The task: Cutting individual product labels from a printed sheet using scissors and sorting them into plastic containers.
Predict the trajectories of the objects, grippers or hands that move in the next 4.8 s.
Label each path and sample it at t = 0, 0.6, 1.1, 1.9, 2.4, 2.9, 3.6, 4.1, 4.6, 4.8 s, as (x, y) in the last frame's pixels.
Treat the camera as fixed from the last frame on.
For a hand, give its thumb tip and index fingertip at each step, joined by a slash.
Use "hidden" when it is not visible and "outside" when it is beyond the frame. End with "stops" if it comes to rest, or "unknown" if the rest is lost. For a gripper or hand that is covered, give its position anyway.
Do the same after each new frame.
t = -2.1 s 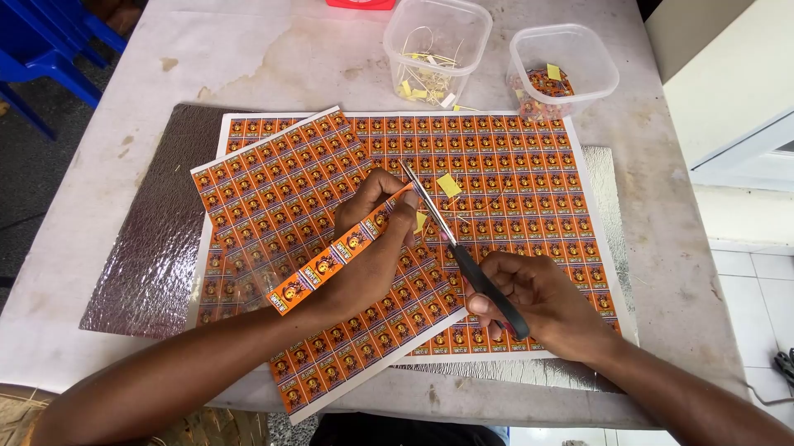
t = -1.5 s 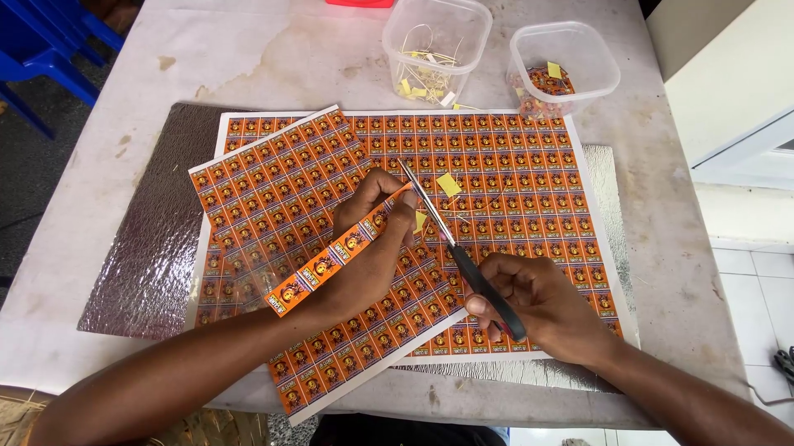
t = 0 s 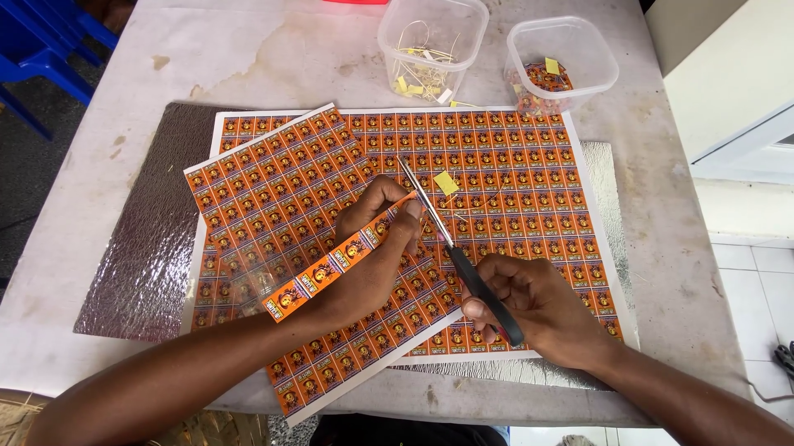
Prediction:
black-handled scissors: (454, 251) (486, 219) (484, 216) (499, 192) (511, 182) (493, 200) (483, 212) (526, 166) (575, 150) (561, 146)
strip of orange labels: (341, 258) (328, 239) (296, 194) (318, 195) (304, 174) (330, 231) (411, 249) (437, 230) (379, 173) (415, 209)
left hand: (416, 205)/(411, 224) (390, 180)/(404, 177) (375, 140)/(382, 142) (390, 142)/(399, 148) (388, 140)/(410, 164) (384, 149)/(400, 169) (429, 187)/(422, 195) (440, 188)/(430, 186) (440, 142)/(467, 128) (483, 172)/(491, 130)
right hand: (463, 312)/(469, 305) (487, 280)/(497, 268) (525, 257)/(535, 203) (535, 233)/(551, 180) (551, 207)/(559, 169) (541, 227)/(541, 178) (527, 231)/(528, 190) (569, 205)/(570, 158) (554, 207)/(565, 197) (518, 221)/(519, 191)

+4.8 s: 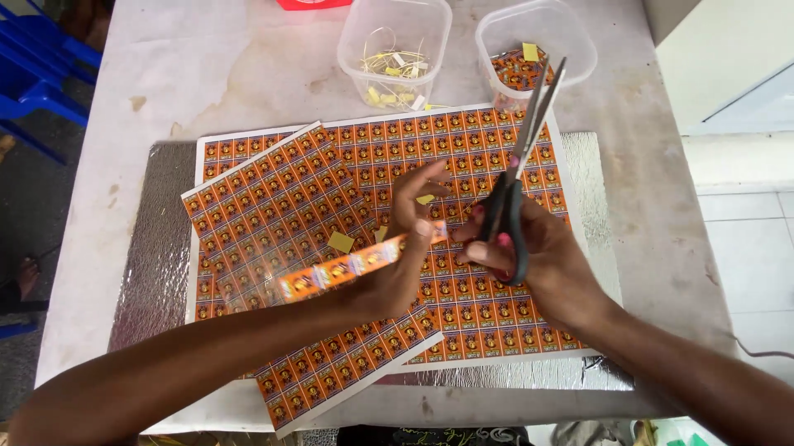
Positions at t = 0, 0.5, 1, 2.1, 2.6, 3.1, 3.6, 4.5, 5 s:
black-handled scissors: (512, 176) (486, 138) (446, 267) (432, 264) stops
strip of orange labels: (361, 261) (382, 217) (343, 209) (350, 219) stops
left hand: (418, 227)/(437, 168) (419, 212)/(425, 217) (379, 191)/(382, 203) (391, 198)/(393, 218) (392, 199)/(389, 219) (393, 199)/(393, 217) stops
right hand: (470, 255)/(475, 220) (445, 198)/(465, 182) (450, 319)/(463, 313) (433, 311)/(441, 309) stops

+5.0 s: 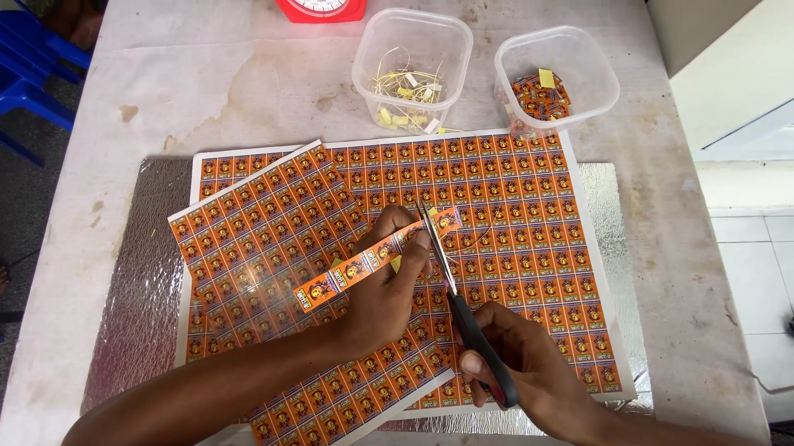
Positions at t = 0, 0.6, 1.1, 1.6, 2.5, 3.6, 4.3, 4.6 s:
strip of orange labels: (375, 258) (376, 256) (375, 257) (375, 257) (376, 256) (381, 258) (388, 260) (392, 264)
left hand: (420, 235)/(420, 254) (422, 234)/(421, 252) (422, 233)/(419, 251) (421, 234)/(418, 253) (422, 234)/(421, 249) (426, 242)/(427, 259) (433, 244)/(431, 266) (437, 246)/(437, 269)

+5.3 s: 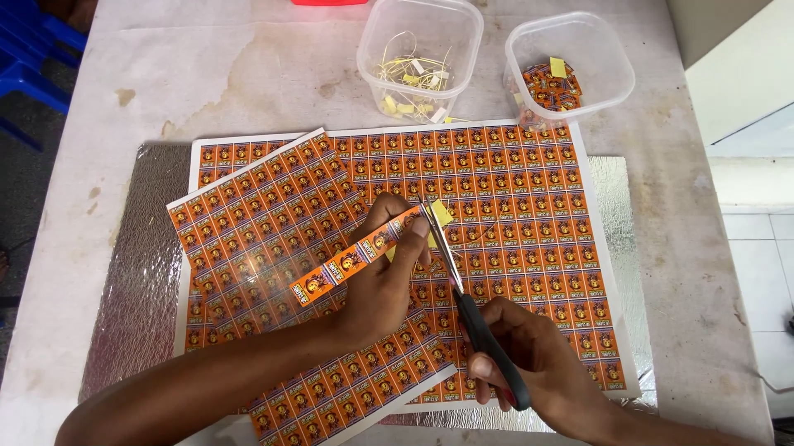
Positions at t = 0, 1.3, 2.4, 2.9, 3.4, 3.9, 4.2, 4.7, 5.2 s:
strip of orange labels: (359, 254) (363, 257) (360, 253) (363, 261) (365, 262) (365, 261) (367, 262) (371, 269) (373, 269)
left hand: (419, 221)/(418, 241) (425, 225)/(425, 243) (422, 225)/(423, 244) (425, 225)/(427, 249) (427, 229)/(427, 252) (427, 228)/(426, 253) (427, 228)/(429, 252) (435, 234)/(437, 263) (435, 235)/(439, 262)

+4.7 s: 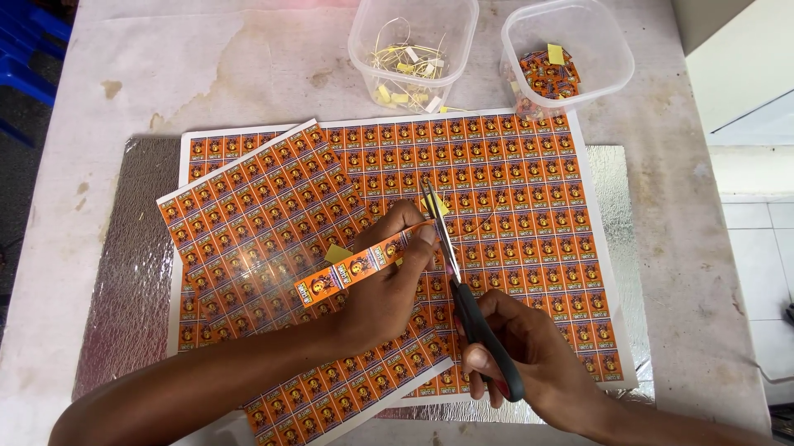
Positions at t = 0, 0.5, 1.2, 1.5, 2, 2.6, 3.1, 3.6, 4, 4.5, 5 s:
black-handled scissors: (460, 287) (460, 288) (461, 287) (465, 289) (462, 286) (464, 289) (482, 274) (552, 218) (543, 191) (538, 189) (553, 178)
strip of orange labels: (363, 264) (365, 264) (370, 269) (370, 271) (369, 269) (364, 269) (361, 264) (403, 274) (431, 273) (433, 281) (427, 273)
left hand: (428, 228)/(431, 256) (428, 228)/(433, 255) (435, 233)/(436, 263) (437, 237)/(437, 263) (436, 238)/(435, 264) (436, 237)/(429, 262) (426, 231)/(425, 255) (468, 263)/(462, 261) (463, 279)/(463, 285) (467, 276)/(454, 295) (457, 266)/(449, 288)
right hand: (463, 350)/(467, 340) (459, 348)/(467, 342) (459, 345)/(470, 341) (468, 352)/(469, 338) (458, 347)/(476, 339) (465, 349)/(475, 339) (480, 338)/(480, 323) (502, 296)/(516, 258) (502, 267)/(531, 249) (496, 265)/(525, 234) (507, 252)/(533, 233)

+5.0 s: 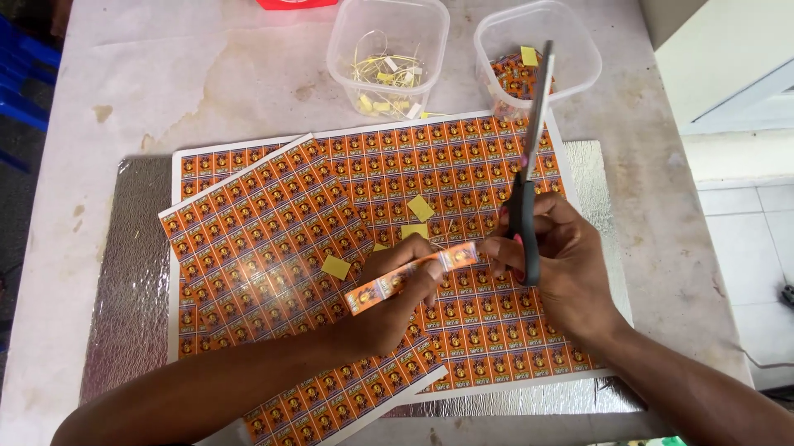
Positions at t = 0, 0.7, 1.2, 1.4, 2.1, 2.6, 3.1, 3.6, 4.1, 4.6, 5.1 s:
black-handled scissors: (525, 176) (446, 281) stops
strip of orange labels: (411, 274) (353, 242) (363, 248) (362, 248) (364, 250) (365, 249) (364, 249) (363, 250) (364, 250) stops
left hand: (439, 265)/(434, 287) (376, 224)/(380, 244) (384, 231)/(388, 249) (387, 230)/(385, 252) (387, 230)/(385, 250) (386, 227)/(388, 249) (387, 229)/(385, 250) (385, 230)/(387, 249) (386, 230)/(388, 251) (393, 234)/(392, 255) (393, 235)/(397, 253)
right hand: (487, 249)/(510, 229) (455, 340)/(456, 324) (449, 336)/(455, 326) (451, 337)/(457, 323) (452, 337)/(466, 321) (453, 336)/(465, 320) (453, 334)/(458, 318) (453, 337)/(466, 320) (454, 338)/(465, 322) stops

